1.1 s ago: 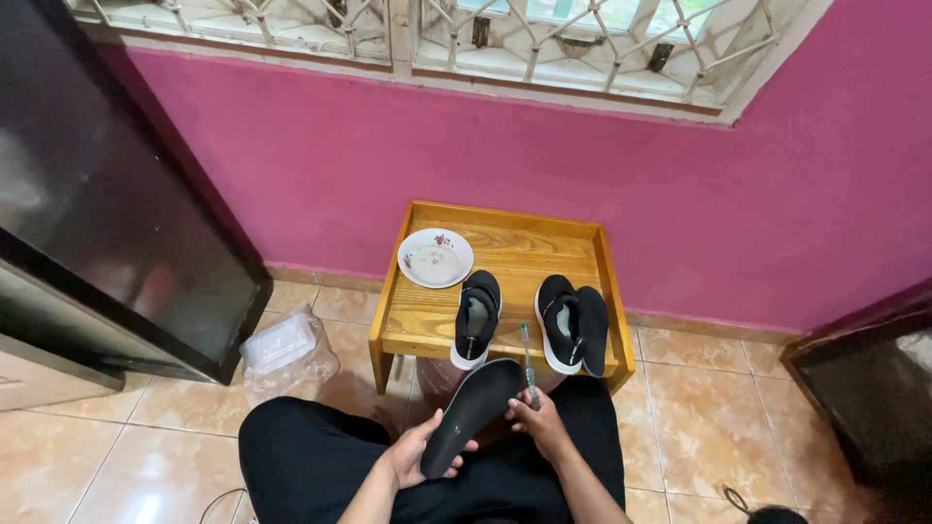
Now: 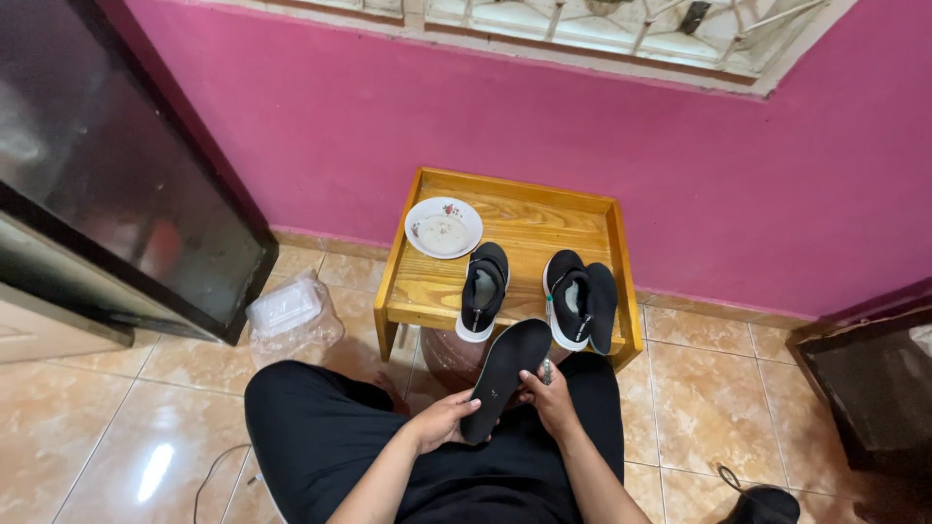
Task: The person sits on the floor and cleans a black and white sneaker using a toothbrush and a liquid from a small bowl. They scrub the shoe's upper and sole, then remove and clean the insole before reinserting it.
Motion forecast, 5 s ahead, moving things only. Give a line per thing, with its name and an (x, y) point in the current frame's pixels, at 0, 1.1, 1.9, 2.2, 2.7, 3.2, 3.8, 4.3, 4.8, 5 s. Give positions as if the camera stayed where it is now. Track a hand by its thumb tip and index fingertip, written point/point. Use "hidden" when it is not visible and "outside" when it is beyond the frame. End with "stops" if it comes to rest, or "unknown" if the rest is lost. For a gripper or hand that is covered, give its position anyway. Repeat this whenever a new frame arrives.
black insole: (504, 378) (437, 314) outside outside outside stops
green and white toothbrush: (548, 354) (553, 341) (550, 337) (551, 337) (559, 335) (544, 342) (532, 345) (542, 312) (542, 304) (542, 304)
black sneaker with white sole: (482, 291) (482, 291) (482, 291) (482, 291) (482, 291) (482, 291) (483, 289) (406, 326) (408, 324) (425, 319)
left hand: (480, 401)/(494, 391) (420, 358)/(426, 343) (23, 401)/(57, 401) (107, 381)/(133, 385) (272, 345)/(255, 331) (449, 327)/(427, 304) (483, 330)/(475, 310) (401, 352)/(366, 340) (381, 348)/(373, 324) (397, 343)/(389, 322)
right hand: (520, 371)/(531, 370) (528, 367)/(537, 371) (533, 368)/(541, 370) (533, 367)/(543, 370) (538, 366)/(543, 365) (527, 366)/(530, 377) (526, 368)/(520, 365) (517, 348)/(564, 318) (497, 384)/(504, 352) (472, 369)/(472, 344)

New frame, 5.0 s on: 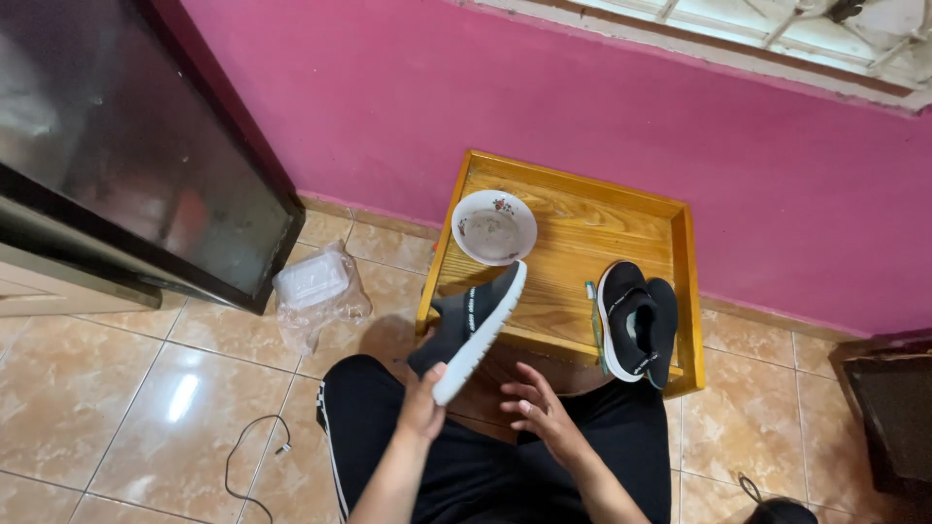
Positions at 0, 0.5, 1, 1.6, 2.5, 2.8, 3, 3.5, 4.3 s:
black sneaker with white sole: (469, 332) (490, 276) (426, 251) (145, 222) outside outside outside outside outside
left hand: (441, 365)/(430, 335) (425, 323)/(420, 281) (389, 205)/(420, 194) outside/(7, 122) outside outside outside outside outside
right hand: (521, 402)/(519, 366) (507, 321)/(498, 289) (501, 276)/(483, 269) (244, 307)/(238, 227) outside outside outside outside outside

